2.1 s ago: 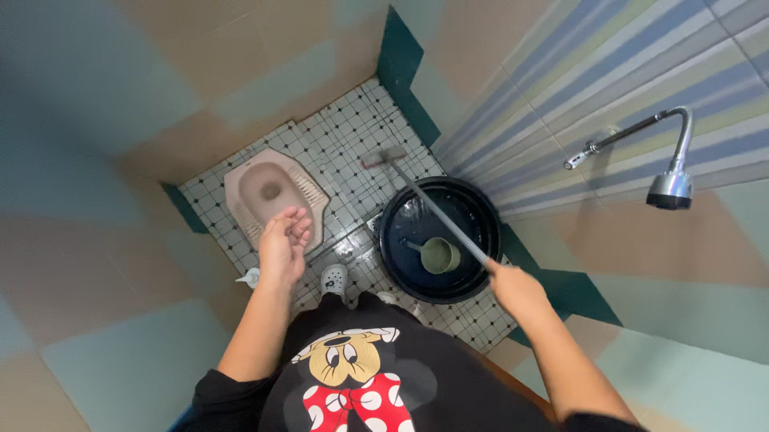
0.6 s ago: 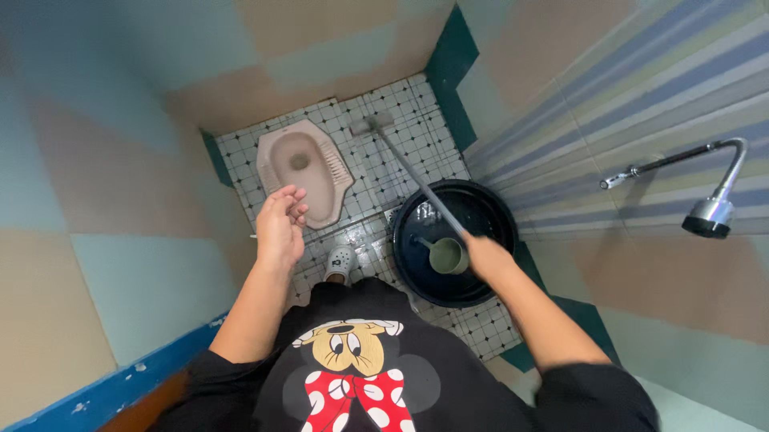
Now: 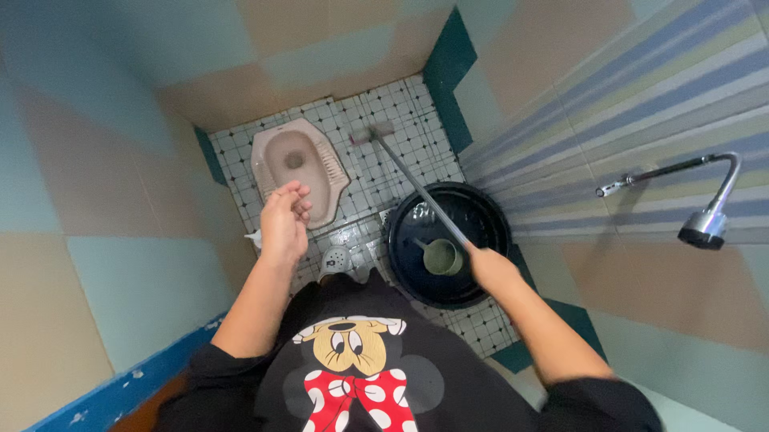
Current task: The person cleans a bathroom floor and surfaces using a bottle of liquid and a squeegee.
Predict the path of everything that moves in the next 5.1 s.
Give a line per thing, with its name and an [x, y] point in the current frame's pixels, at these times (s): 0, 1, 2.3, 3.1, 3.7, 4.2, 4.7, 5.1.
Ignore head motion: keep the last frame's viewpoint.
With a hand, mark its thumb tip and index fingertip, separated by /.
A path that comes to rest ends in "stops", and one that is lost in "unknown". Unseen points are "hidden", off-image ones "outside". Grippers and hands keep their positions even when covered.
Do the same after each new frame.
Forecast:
long-handled gray floor squeegee brush: [422, 191] [428, 171] [458, 208] [483, 175] [501, 197] [480, 190] [452, 175] [453, 213]
left hand: [294, 194]/[296, 184] [301, 172]/[300, 166] [287, 120]/[293, 124] [359, 204]/[365, 204] [334, 229]/[340, 226] [316, 229]/[322, 225] [328, 213]/[334, 210] [311, 231]/[319, 225]
right hand: [479, 259]/[467, 239] [461, 231]/[462, 226] [499, 294]/[494, 273] [517, 221]/[516, 223] [547, 253]/[537, 241] [539, 257]/[527, 239] [505, 231]/[492, 217] [524, 281]/[506, 260]

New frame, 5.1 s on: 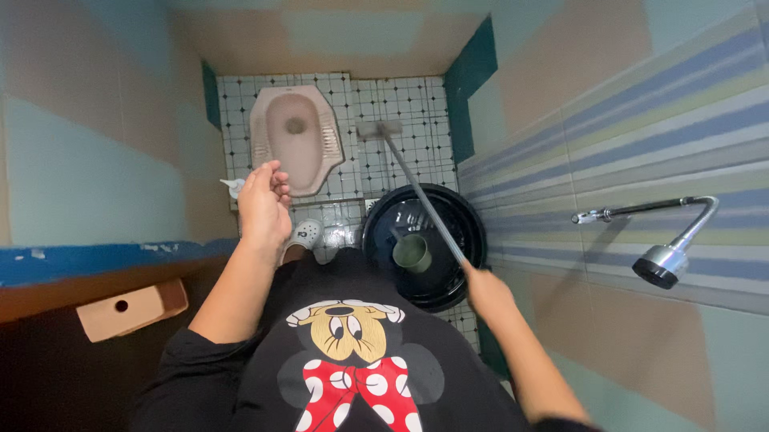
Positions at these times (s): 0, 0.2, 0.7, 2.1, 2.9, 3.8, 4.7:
long-handled gray floor squeegee brush: [424, 199] [443, 238] [406, 145] [427, 220] [379, 151] [373, 147] [403, 223]
left hand: [266, 167]/[276, 164] [261, 174]/[271, 171] [242, 158]/[254, 155] [342, 210]/[347, 206] [387, 224]/[410, 202] [375, 212]/[405, 200] [394, 290]/[432, 285]
right hand: [476, 284]/[464, 260] [508, 325]/[493, 301] [440, 209]/[434, 199] [466, 313]/[460, 287] [415, 257]/[408, 233] [414, 256]/[414, 228] [446, 338]/[441, 324]

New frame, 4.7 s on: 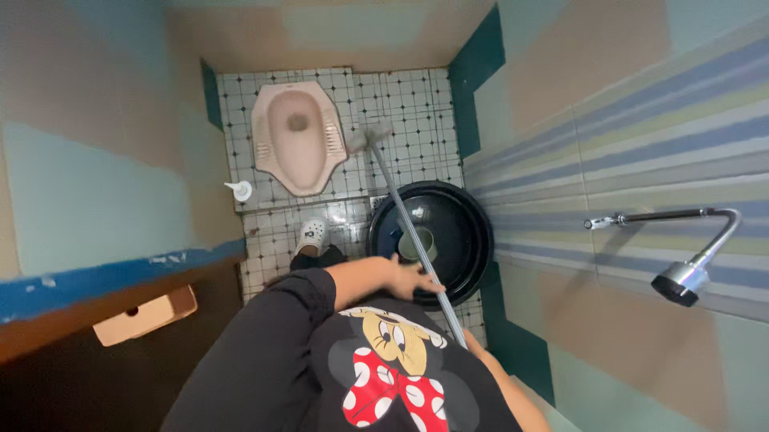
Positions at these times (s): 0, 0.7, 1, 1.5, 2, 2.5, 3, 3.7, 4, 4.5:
long-handled gray floor squeegee brush: [412, 230] [414, 287] [415, 297] [412, 294] [416, 244] [358, 151] [286, 157] [358, 163] [415, 226] [407, 155]
left hand: [405, 298]/[442, 292] [421, 341]/[456, 333] [424, 352]/[458, 336] [418, 344]/[450, 326] [431, 305]/[445, 282] [378, 208]/[381, 191] [314, 209]/[313, 196] [376, 230]/[385, 211] [412, 294]/[437, 275] [413, 238]/[425, 212]
right hand: [457, 348]/[452, 331] [481, 420]/[483, 379] [481, 426]/[481, 389] [481, 418]/[477, 382] [461, 364]/[465, 332] [373, 243]/[381, 213] [305, 247]/[304, 220] [380, 263]/[387, 234] [440, 331]/[448, 305] [421, 227]/[419, 207]

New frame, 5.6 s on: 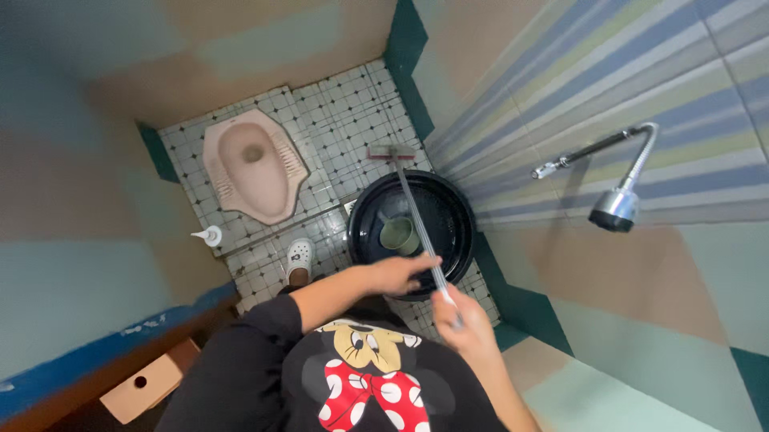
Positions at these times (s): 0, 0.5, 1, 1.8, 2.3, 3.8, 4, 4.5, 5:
long-handled gray floor squeegee brush: [418, 223] [386, 239] [356, 162] [363, 151] [352, 182] [392, 198] [383, 157] [368, 178] [357, 161]
left hand: [415, 288]/[438, 260] [397, 314]/[422, 298] [365, 239]/[378, 208] [354, 225]/[376, 209] [353, 248]/[372, 248] [376, 256]/[406, 252] [371, 221]/[396, 212] [367, 243]/[392, 236] [354, 234]/[385, 226]
right hand: [448, 286]/[442, 295] [435, 315]/[426, 309] [378, 228]/[381, 218] [376, 226]/[374, 220] [373, 263]/[370, 251] [414, 282]/[410, 270] [395, 235]/[394, 227] [397, 267]/[396, 256] [395, 253]/[391, 246]

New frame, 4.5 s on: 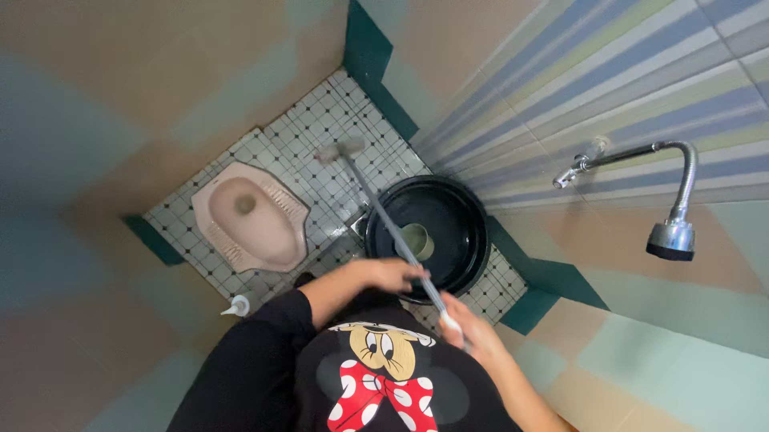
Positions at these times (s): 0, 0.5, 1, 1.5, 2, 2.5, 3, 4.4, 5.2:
long-handled gray floor squeegee brush: [390, 227] [376, 215] [350, 205] [414, 300] [432, 319] [508, 417] outside [489, 426] [526, 415]
left hand: [411, 292]/[431, 277] [397, 290]/[423, 271] [376, 270]/[389, 246] [417, 371]/[434, 348] [430, 344]/[430, 320] outside outside outside outside
right hand: [450, 310]/[442, 296] [446, 300]/[436, 290] [401, 276]/[398, 264] [460, 386]/[454, 390] outside/[467, 421] outside outside outside outside

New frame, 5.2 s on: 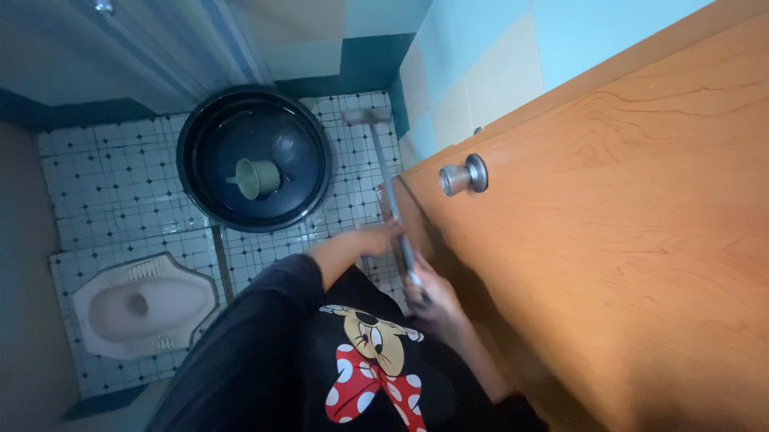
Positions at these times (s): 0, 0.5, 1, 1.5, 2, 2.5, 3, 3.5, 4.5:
long-handled gray floor squeegee brush: [390, 194] [403, 221] [391, 218] [373, 236] [355, 216] [351, 239] [377, 290] [372, 268] [402, 353]
left hand: [385, 248]/[407, 225] [406, 281]/[426, 259] [406, 276]/[410, 251] [393, 295]/[396, 267] [365, 293]/[372, 256] [333, 295]/[336, 275] [327, 307]/[329, 287] [339, 321]/[345, 304] [422, 402]/[439, 383]
right hand: [418, 264]/[411, 253] [446, 297]/[433, 280] [436, 285]/[423, 269] [408, 305]/[397, 294] [375, 269]/[373, 262] [367, 281]/[371, 283] [411, 346]/[404, 333] [407, 333]/[404, 329] outside/[456, 413]

